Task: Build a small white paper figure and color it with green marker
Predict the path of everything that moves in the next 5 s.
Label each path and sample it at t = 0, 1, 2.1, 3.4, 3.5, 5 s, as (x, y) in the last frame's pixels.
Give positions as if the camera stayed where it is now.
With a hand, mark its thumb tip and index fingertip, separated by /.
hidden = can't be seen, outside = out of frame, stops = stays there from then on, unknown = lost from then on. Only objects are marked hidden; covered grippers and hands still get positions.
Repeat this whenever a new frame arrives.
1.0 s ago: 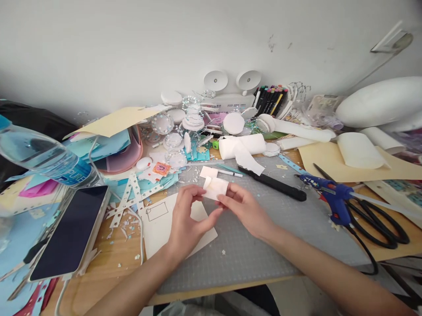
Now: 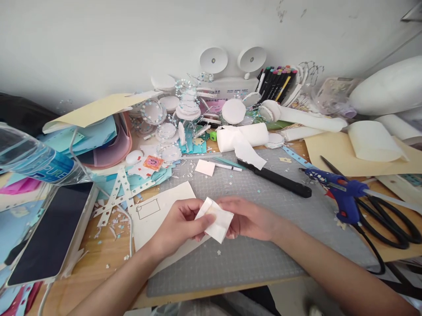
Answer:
folded white paper square: (215, 219) (209, 211) (219, 228) (210, 198) (210, 197) (228, 176)
left hand: (217, 216)/(216, 223) (209, 203)/(209, 219) (218, 215)/(219, 233) (204, 198)/(204, 202) (205, 198)/(203, 201) (205, 166)/(208, 158)
right hand: (219, 205)/(220, 218) (217, 208)/(229, 225) (218, 207)/(231, 224) (216, 204)/(217, 206) (217, 199)/(218, 200) (237, 177)/(241, 173)

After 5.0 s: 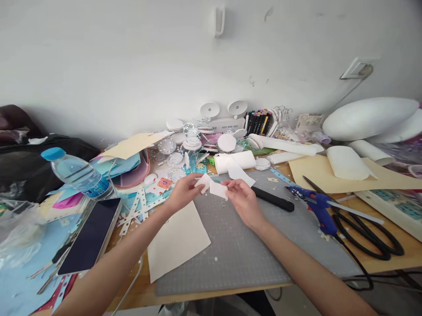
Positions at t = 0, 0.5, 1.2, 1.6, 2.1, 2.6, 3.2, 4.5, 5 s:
folded white paper square: (219, 190) (205, 216) (205, 214) (206, 212) (206, 211) (215, 205) stops
small white paper rectangle: (204, 183) (200, 207) (202, 208) (198, 213) (198, 213) (204, 209) hidden hidden hidden
small orange picture card: (164, 183) (164, 183) (164, 183) (164, 183) (160, 182) (186, 206) (199, 228) (205, 223) (210, 215)
left hand: (204, 184)/(207, 178) (201, 211)/(207, 205) (199, 209)/(200, 220) (180, 194)/(184, 188) (165, 184)/(162, 175) (178, 205)/(174, 197) (201, 226)/(198, 217) (198, 246)/(206, 238) unknown
right hand: (227, 191)/(230, 188) (211, 211)/(213, 207) (210, 208)/(214, 204) (209, 209)/(212, 210) (210, 208)/(213, 209) (218, 202)/(218, 195) (207, 231)/(207, 224) (214, 224)/(216, 222) (212, 217)/(217, 217)

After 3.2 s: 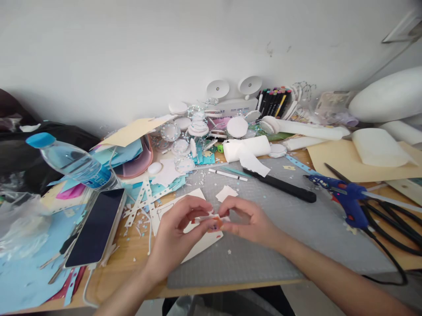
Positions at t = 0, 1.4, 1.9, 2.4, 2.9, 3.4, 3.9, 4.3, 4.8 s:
small orange picture card: (211, 222) (219, 217) (223, 207) (219, 208) (218, 204) (193, 202) (167, 174) stops
left hand: (215, 221)/(211, 211) (215, 245)/(224, 237) unknown
right hand: (221, 226)/(220, 217) (229, 218)/(232, 217) (226, 210)/(231, 209) (221, 207)/(228, 211) (220, 203)/(224, 207) (218, 210)/(211, 215) (250, 245)/(220, 246) (256, 206)/(238, 201) (236, 208)/(224, 198)

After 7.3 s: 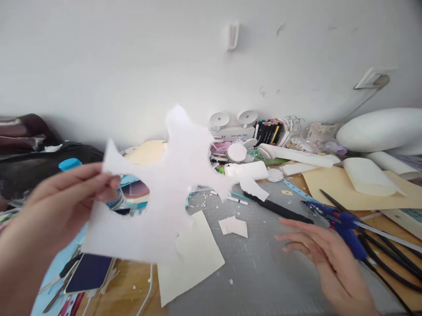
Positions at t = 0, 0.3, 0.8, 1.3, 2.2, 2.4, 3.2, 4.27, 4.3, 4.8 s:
white sheet with cut-out holes: (162, 197) (184, 275) (185, 282) (204, 266) (201, 267) (200, 266) (190, 269) (183, 262) stops
black craft knife: (281, 211) (281, 211) (281, 211) (281, 211) (278, 208) (284, 209) (302, 281) (263, 268) stops
left hand: (120, 184)/(120, 187) (162, 230)/(153, 241) (174, 241)/(162, 261) (208, 251)/(211, 220) (209, 269)/(207, 251) (224, 300)/(217, 240) (199, 294)/(224, 256) (219, 296)/(227, 252) stops
right hand: (310, 244)/(293, 229) (260, 257)/(244, 244) (247, 228)/(240, 215) (283, 256)/(261, 228) (288, 219)/(284, 208) (291, 215)/(288, 209) (305, 296)/(300, 283) (273, 278)/(270, 275) (273, 279)/(270, 275) (279, 279)/(274, 278)

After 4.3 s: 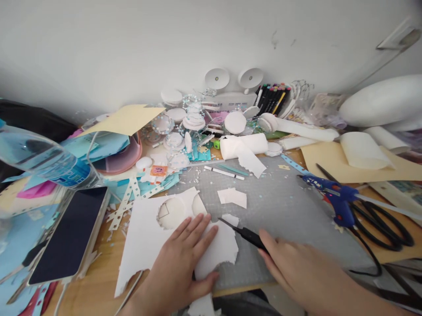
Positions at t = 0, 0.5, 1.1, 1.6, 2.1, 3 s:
black craft knife: (256, 240) (257, 239) (293, 233) (304, 254) (299, 256) hidden
left hand: (212, 271)/(221, 229) (211, 269)/(221, 228) (211, 266)/(219, 228) (216, 263)/(218, 224) (212, 260)/(221, 226) (215, 255)/(219, 224)
right hand: (266, 250)/(262, 246) (273, 250)/(267, 249) (294, 239)/(284, 222) (256, 231)/(246, 228) (255, 236)/(244, 231) unknown

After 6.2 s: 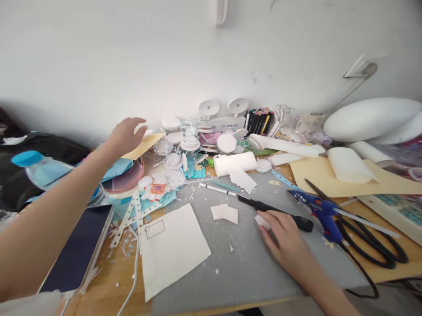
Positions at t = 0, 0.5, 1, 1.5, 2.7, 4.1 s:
white sheet with cut-out holes: (137, 131) (118, 148) stops
torn white paper piece: (243, 181) (239, 180) (211, 289) (223, 274) (217, 256) (215, 252)
left hand: (149, 127)/(147, 123) (165, 204)/(173, 195) (196, 253)/(201, 229) (179, 222)/(187, 234) (191, 227)/(190, 237) (203, 224)/(201, 233)
right hand: (263, 227)/(257, 214) (240, 171)/(240, 172) (210, 257)/(212, 263) (218, 252)/(220, 260) (214, 231)/(215, 240) (203, 221)/(211, 227)

